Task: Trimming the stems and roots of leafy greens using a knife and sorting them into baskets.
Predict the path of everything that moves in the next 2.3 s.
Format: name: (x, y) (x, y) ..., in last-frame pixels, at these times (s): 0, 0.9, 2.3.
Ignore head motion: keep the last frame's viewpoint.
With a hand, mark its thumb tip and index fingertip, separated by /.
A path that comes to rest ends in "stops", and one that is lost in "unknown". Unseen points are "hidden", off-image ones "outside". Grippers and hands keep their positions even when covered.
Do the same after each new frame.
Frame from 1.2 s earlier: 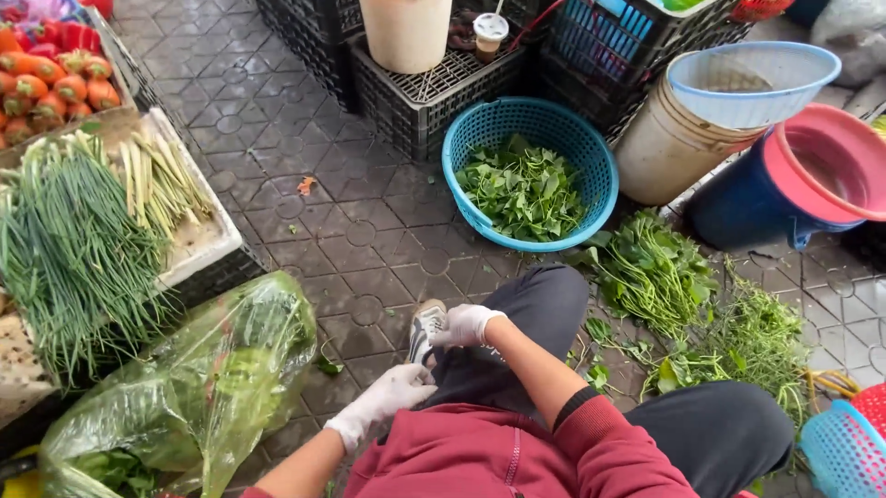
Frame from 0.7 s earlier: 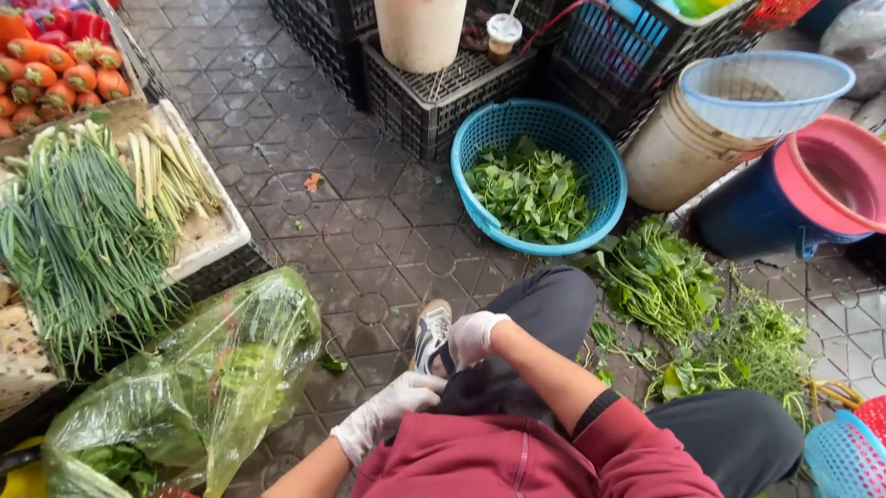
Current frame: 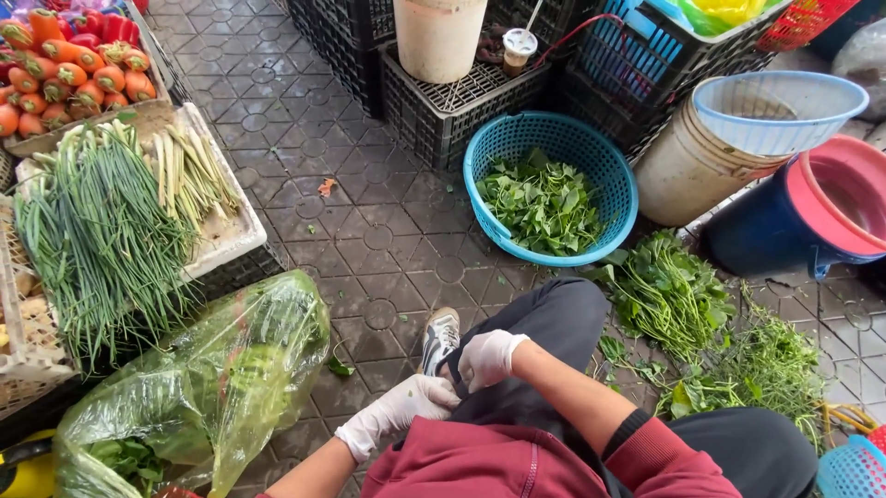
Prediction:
left hand: (460, 414)/(463, 404) (454, 398)/(460, 401) (450, 374)/(450, 367)
right hand: (471, 395)/(475, 387) (463, 374)/(468, 373) (467, 386)/(478, 373)

